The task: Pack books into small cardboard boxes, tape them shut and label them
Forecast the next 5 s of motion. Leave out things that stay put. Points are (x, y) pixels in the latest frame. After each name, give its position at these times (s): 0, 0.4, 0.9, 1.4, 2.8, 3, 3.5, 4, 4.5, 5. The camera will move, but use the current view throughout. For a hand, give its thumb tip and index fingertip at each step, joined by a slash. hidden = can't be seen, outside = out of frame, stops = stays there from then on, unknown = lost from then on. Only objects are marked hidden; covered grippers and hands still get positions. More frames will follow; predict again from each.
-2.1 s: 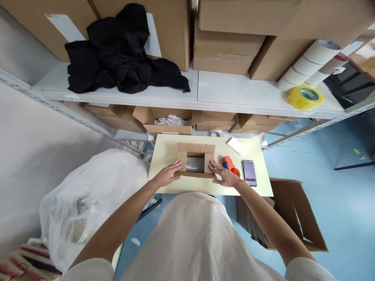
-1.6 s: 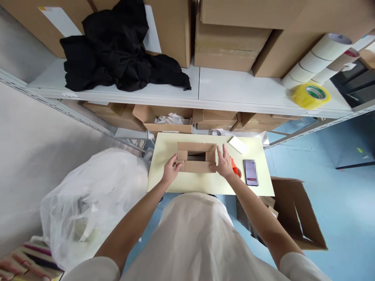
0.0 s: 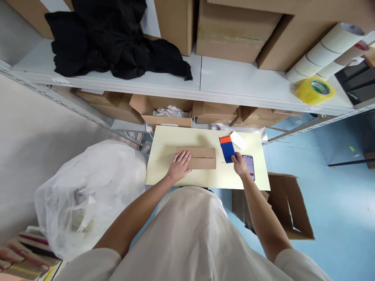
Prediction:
blue and orange tape dispenser: (227, 149) (208, 153) (207, 155) (203, 158) (196, 160) (197, 161) (198, 161) (228, 160) (225, 158) (234, 159)
left hand: (191, 170)/(193, 156) (189, 172)/(191, 158) (189, 155)/(190, 151) (191, 155)/(190, 159) (175, 159)/(170, 149) (176, 161)/(161, 146) (183, 177)/(184, 146) (185, 174)/(187, 148) (213, 175)/(211, 149) (213, 173)/(216, 156)
right hand: (233, 155)/(231, 157) (216, 144)/(223, 152) (215, 146)/(222, 154) (210, 151)/(217, 158) (203, 153)/(212, 160) (203, 154)/(212, 160) (203, 153)/(212, 160) (231, 154)/(240, 160) (226, 153)/(232, 159) (234, 155)/(240, 162)

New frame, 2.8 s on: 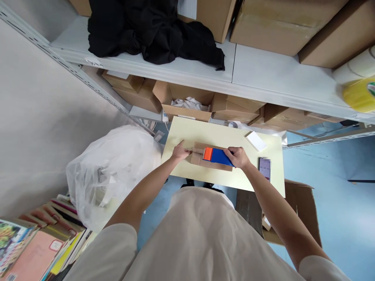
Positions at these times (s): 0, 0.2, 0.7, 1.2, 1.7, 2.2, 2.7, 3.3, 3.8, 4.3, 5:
small cardboard box: (210, 158) (210, 158) (216, 159) (215, 156) (210, 156) (210, 157) (208, 157) (207, 155) (209, 156) (209, 157) (207, 148)
blue and orange tape dispenser: (218, 156) (219, 157) (221, 157) (250, 160) (245, 158) (254, 161) (241, 158) (248, 159) stops
left hand: (191, 152)/(186, 141) (192, 155)/(178, 137) (199, 171)/(203, 140) (200, 168)/(206, 142) (230, 173)/(230, 147) (229, 172)/(234, 155) (228, 171)/(231, 162) (199, 156)/(187, 143) (198, 165)/(192, 148) (198, 152)/(194, 148) (207, 159)/(211, 142)
right hand: (224, 150)/(233, 158) (225, 151)/(233, 158) (225, 150)/(232, 159) (253, 154)/(261, 162) (246, 153)/(251, 160) (253, 156)/(259, 164) (239, 157)/(240, 160) (245, 167)/(244, 164) (222, 173)/(230, 154) (226, 160)/(226, 154) (231, 161)/(234, 153)

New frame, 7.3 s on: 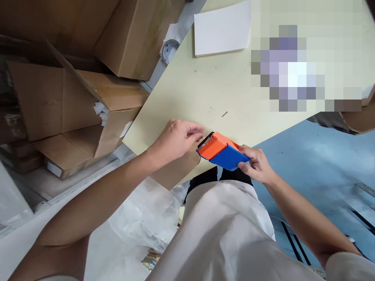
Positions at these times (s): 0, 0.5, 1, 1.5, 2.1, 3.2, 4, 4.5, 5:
small cardboard box: (175, 164) (175, 164) (175, 164) (173, 158) (174, 162) (168, 124) (167, 158) (167, 154) (166, 146)
blue and orange tape dispenser: (223, 152) (224, 138) (232, 157) (227, 159) (221, 163) (220, 91) (209, 136) (229, 149) (209, 134)
left hand: (205, 135)/(207, 128) (200, 126)/(196, 127) (186, 136)/(180, 136) (184, 140)/(185, 127) (187, 151)/(192, 139) (187, 115)/(162, 77) (181, 146)/(164, 118) (174, 138)/(158, 116) (145, 140)/(130, 136)
right hand: (238, 164)/(241, 165) (237, 139)/(236, 152) (237, 153)/(235, 165) (229, 154)/(226, 167) (226, 158)/(227, 171) (223, 70)/(220, 86) (205, 120)/(210, 126) (232, 134)/(230, 144) (211, 119)/(208, 128)

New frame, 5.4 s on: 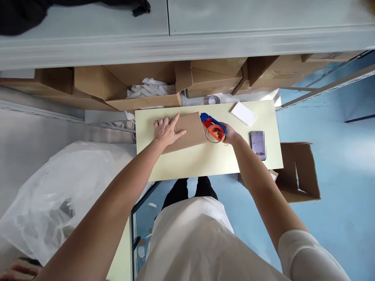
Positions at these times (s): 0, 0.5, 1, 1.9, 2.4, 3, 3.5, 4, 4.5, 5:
small cardboard box: (182, 133) (182, 133) (183, 134) (185, 137) (178, 132) (175, 137) (176, 140) (177, 142) (178, 140) (181, 143)
blue and orange tape dispenser: (214, 128) (213, 161) (207, 124) (212, 172) (208, 127) (219, 152) (213, 131) (219, 135) (226, 140) (274, 94)
left hand: (185, 133)/(178, 115) (185, 131)/(175, 114) (184, 145)/(179, 113) (187, 144)/(182, 112) (183, 144)/(172, 117) (190, 148)/(187, 119) (191, 151)/(188, 122) (191, 153)/(190, 124) (193, 148)/(187, 120) (189, 156)/(185, 130)
right hand: (217, 124)/(214, 126) (219, 157)/(213, 160) (212, 120)/(207, 121) (216, 166)/(210, 170) (211, 123)/(207, 124) (218, 143)/(217, 147) (203, 129)/(211, 128) unknown

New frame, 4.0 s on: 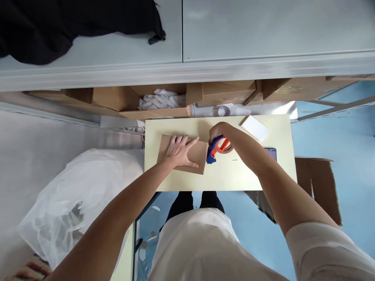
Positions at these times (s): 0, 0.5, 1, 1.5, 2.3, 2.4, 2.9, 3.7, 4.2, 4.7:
small cardboard box: (183, 154) (184, 153) (187, 155) (188, 159) (187, 160) (187, 160) (196, 160) (202, 159) (202, 160) (197, 162)
blue and orange tape dispenser: (226, 150) (234, 158) (294, 134) outside (303, 3) stops
left hand: (197, 167)/(197, 137) (199, 163)/(194, 133) (195, 171)/(192, 144) (199, 171)/(194, 146) (174, 168)/(156, 157) (172, 170)/(158, 161) (179, 179)/(173, 166) (182, 163)/(182, 164) (184, 160)/(179, 146) (236, 139)/(233, 130)

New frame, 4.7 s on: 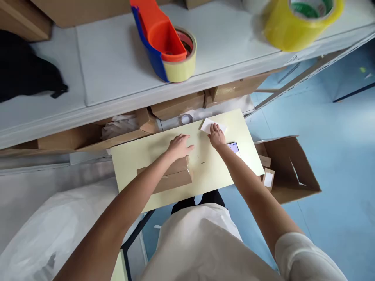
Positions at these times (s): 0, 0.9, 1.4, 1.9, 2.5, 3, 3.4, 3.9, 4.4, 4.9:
single white label: hidden (211, 127) (215, 120) (189, 119) (193, 136) (188, 134) (182, 130) (183, 159) (153, 203) (144, 233)
left hand: (193, 147)/(190, 139) (205, 135)/(206, 134) (208, 136)/(210, 130) (200, 135)/(197, 137) (204, 130)/(200, 133) (198, 126)/(194, 130) (189, 121)/(183, 125) (180, 150)/(180, 152) (151, 224)/(160, 213) (130, 255)/(140, 243)
right hand: (210, 136)/(209, 127) (210, 137)/(211, 138) (213, 133)/(209, 130) (209, 124)/(209, 126) (207, 128)/(206, 131) (208, 127)/(205, 124) (211, 128)/(208, 121) (194, 151)/(193, 141) (154, 231)/(141, 221) (150, 247)/(133, 244)

